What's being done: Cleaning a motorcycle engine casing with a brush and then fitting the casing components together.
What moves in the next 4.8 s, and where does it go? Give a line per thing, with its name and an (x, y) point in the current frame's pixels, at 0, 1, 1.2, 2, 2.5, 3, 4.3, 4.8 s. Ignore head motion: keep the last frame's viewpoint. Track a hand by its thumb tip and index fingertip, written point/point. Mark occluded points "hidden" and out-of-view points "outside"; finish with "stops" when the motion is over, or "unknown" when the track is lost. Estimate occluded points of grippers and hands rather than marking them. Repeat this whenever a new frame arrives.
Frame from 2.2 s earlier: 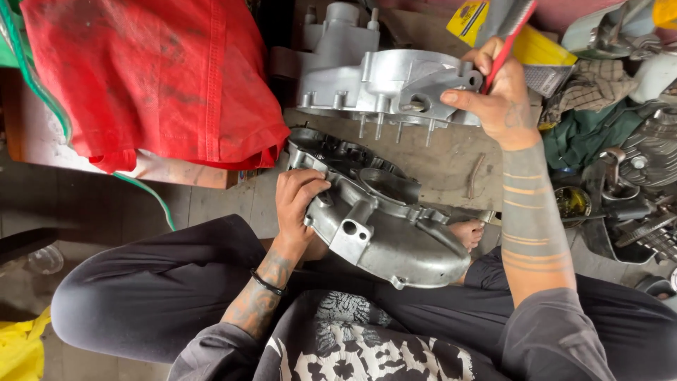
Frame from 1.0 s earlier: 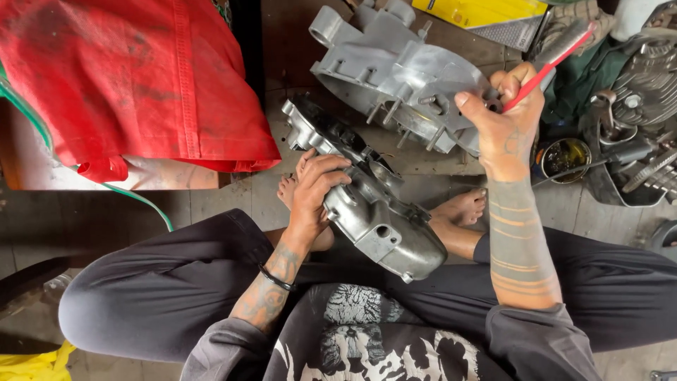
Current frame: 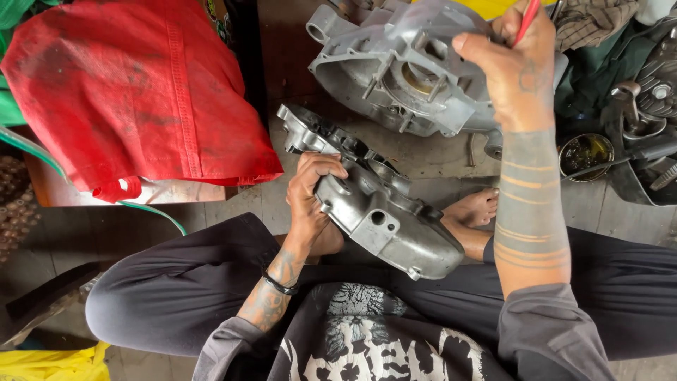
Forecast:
rounded dark silver engine casing half: (376, 201) (371, 205) (370, 200) (373, 197) (378, 191) (392, 176) (391, 158) (357, 155)
red-handled wire brush: (528, 17) (522, 19) (516, 22) (509, 29) (511, 29) (506, 24) (511, 18) outside
left hand: (353, 194)/(345, 176) (328, 165)/(321, 154) (334, 166)/(321, 147) (338, 168)/(324, 142) (341, 164)/(324, 134) (350, 136)/(338, 115) (343, 110)/(330, 94) (339, 91)/(327, 70)
right hand: (465, 45)/(509, 40) (457, 44)/(505, 43) (453, 44)/(505, 44) (445, 47)/(498, 46) (446, 45)/(496, 44) (446, 51)/(495, 51) (448, 49)/(491, 48) (442, 52)/(479, 40)

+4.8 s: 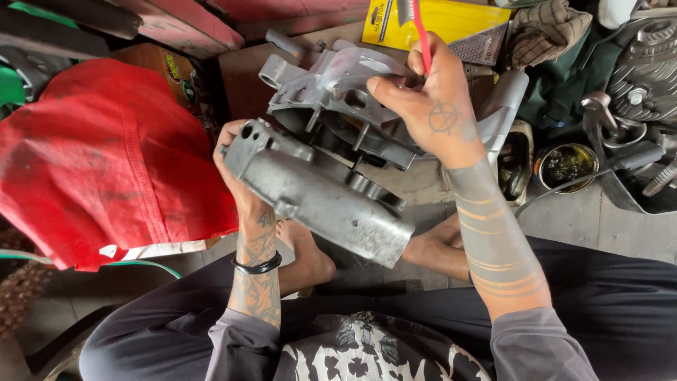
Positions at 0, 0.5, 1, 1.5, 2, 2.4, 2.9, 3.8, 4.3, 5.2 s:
large silver crankcase half with studs and arm: (347, 90) (352, 81) (347, 96) (345, 115) (352, 125) stops
rounded dark silver engine casing half: (315, 193) (310, 209) (324, 217) (329, 223) (327, 230) (334, 235) (337, 229) (335, 237) (324, 239) (326, 233)
red-handled wire brush: (418, 26) (395, 27) (397, 75) (407, 117) (468, 166) (437, 301) (457, 303) (458, 338) (461, 317) (480, 291)
left hand: (284, 137)/(272, 115) (304, 152)/(287, 121) (299, 193)/(273, 147) (308, 208)/(275, 172) (294, 192)/(282, 177) (314, 207)/(280, 180) (289, 185)/(288, 176) (278, 216)/(264, 187) (260, 197)/(255, 190) unknown
right hand: (376, 84)/(409, 69) (373, 84)/(417, 74) (378, 112)/(415, 106) (379, 136)/(413, 135) (401, 164)/(446, 143) (395, 314)/(435, 282) (412, 270)/(439, 281) (398, 259)/(439, 287) (397, 259)/(429, 275) (401, 255)/(445, 259)

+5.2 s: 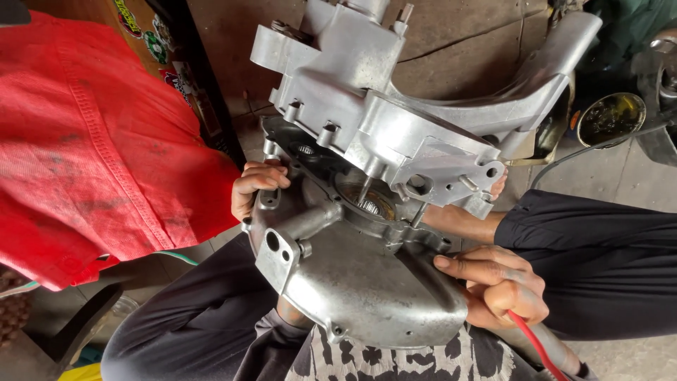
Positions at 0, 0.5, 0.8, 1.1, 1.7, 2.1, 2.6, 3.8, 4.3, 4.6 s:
rounded dark silver engine casing half: (351, 254) (345, 262) (344, 271) (346, 272) (351, 264) (350, 267) (355, 271) (356, 269) stops
red-handled wire brush: (537, 347) (523, 338) (519, 340) (513, 342) (524, 345) (523, 344) (527, 342) (532, 349) (534, 348) (536, 342)
right hand: (439, 284)/(494, 300) (426, 292)/(484, 298) (439, 304)/(485, 308) (432, 303)/(483, 311) (433, 294)/(486, 307) (434, 298)/(489, 306) (442, 296)/(496, 309) (445, 305)/(498, 314) (446, 302)/(502, 315) (446, 298)/(497, 309)

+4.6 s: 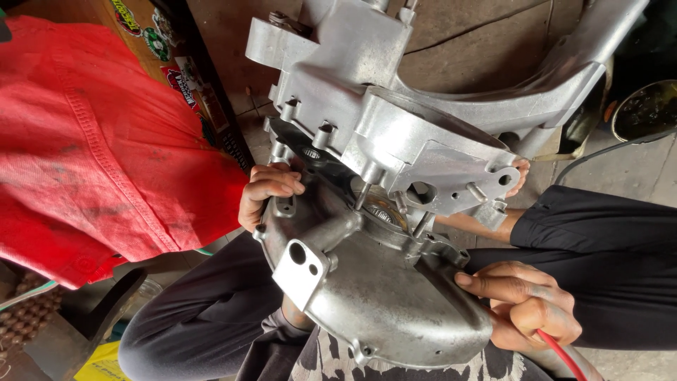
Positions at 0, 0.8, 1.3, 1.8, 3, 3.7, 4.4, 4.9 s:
rounded dark silver engine casing half: (370, 271) (368, 278) (369, 270) (387, 286) outside (471, 367) outside outside
red-handled wire brush: (563, 357) (570, 364) (587, 368) (611, 354) outside outside outside hidden
left hand: (308, 212)/(291, 192) (321, 231)/(290, 194) (337, 241)/(296, 193) (349, 257)/(303, 214) (372, 352)/(377, 349) (394, 364)/(403, 350) outside unknown
right hand: (463, 303)/(520, 318) (463, 309)/(527, 325) (463, 309)/(525, 321) (481, 316)/(497, 319) outside (570, 357)/outside outside unknown

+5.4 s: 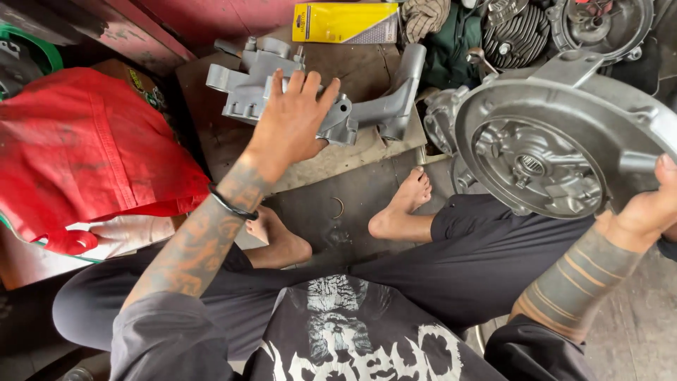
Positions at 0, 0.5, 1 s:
large silver crankcase half with studs and arm: (296, 101) (284, 109) (275, 127)
rounded dark silver engine casing half: (555, 143) (562, 123) (572, 136)
left hand: (315, 136)/(327, 78) (296, 147)/(308, 115) (268, 152)/(288, 127)

